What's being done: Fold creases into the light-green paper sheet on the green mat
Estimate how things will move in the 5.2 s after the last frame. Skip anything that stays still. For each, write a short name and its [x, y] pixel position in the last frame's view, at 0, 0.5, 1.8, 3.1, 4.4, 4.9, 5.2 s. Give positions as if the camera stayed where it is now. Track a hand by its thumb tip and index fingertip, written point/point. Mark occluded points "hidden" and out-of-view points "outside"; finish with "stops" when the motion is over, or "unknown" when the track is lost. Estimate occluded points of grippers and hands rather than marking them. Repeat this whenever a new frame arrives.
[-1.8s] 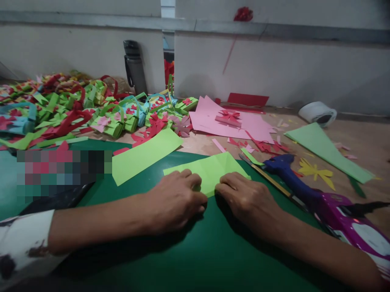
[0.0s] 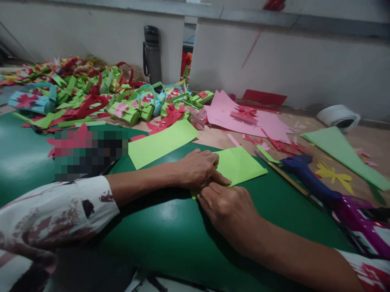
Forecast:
creased light-green paper sheet: [227, 169] [229, 168] [229, 177] [243, 178] [229, 170] stops
left hand: [215, 183]/[226, 185] [216, 180]/[227, 183] [227, 230]/[229, 195] [250, 208]/[243, 209] [238, 220]/[238, 208] [243, 241]/[242, 207] [242, 249]/[240, 209]
right hand: [204, 190]/[208, 206] [195, 198]/[197, 212] [263, 268]/[252, 204] [298, 235]/[263, 216] [253, 189]/[257, 203] stops

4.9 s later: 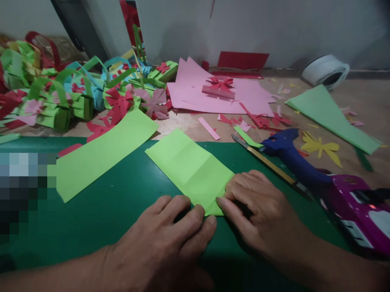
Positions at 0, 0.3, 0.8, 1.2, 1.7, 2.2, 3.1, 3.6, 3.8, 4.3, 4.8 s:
left hand: [214, 271]/[214, 221] [214, 279]/[213, 219] [213, 272]/[211, 217] [212, 272]/[211, 217] [215, 276]/[211, 216] [214, 278]/[211, 216] outside/[213, 218] [214, 269]/[201, 231] outside/[215, 225] outside/[212, 233] outside/[217, 229]
right hand: [224, 194]/[230, 211] [225, 193]/[231, 210] [225, 194]/[229, 208] [226, 193]/[228, 207] [225, 191]/[229, 205] [228, 190]/[230, 205] [243, 214]/[218, 204] [242, 218]/[219, 206] [242, 216]/[219, 207] [239, 228]/[217, 215] [278, 238]/[246, 215]

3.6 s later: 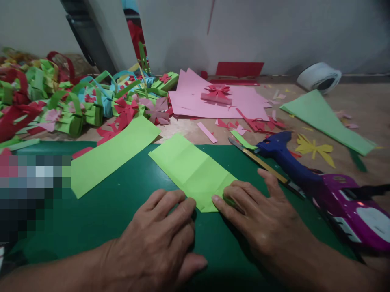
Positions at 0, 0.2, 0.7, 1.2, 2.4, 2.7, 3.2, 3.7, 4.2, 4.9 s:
left hand: [208, 255]/[198, 225] [217, 279]/[211, 220] outside/[209, 227] [217, 289]/[213, 224] [219, 194]/[208, 182] [219, 196]/[209, 182] [220, 195]/[210, 181] [219, 195]/[210, 182] [219, 195]/[209, 183] [206, 220]/[199, 224]
right hand: [234, 211]/[216, 202] [234, 210]/[215, 203] [232, 220]/[213, 210] [267, 230]/[240, 211] [228, 215]/[220, 213] [223, 230]/[211, 221] [223, 227]/[211, 222] [227, 221]/[213, 215] [225, 229]/[212, 225] [226, 212]/[222, 220]

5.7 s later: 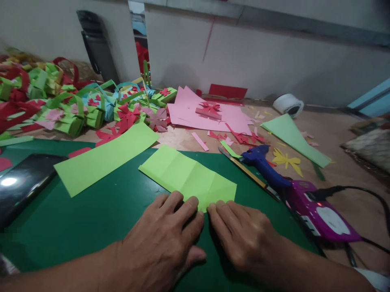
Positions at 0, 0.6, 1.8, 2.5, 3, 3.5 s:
creased light-green paper sheet: [188, 178] [188, 177] [186, 178] [184, 178] [185, 179] [177, 185]
left hand: [205, 251]/[203, 224] [207, 252]/[203, 224] [212, 268]/[205, 221] [213, 281]/[207, 222] outside/[211, 224] [229, 273]/[220, 212]
right hand: [220, 222]/[212, 220] [252, 212]/[229, 206] [234, 191]/[221, 191] [231, 197]/[215, 187] [237, 201]/[220, 191] [240, 209]/[217, 194]

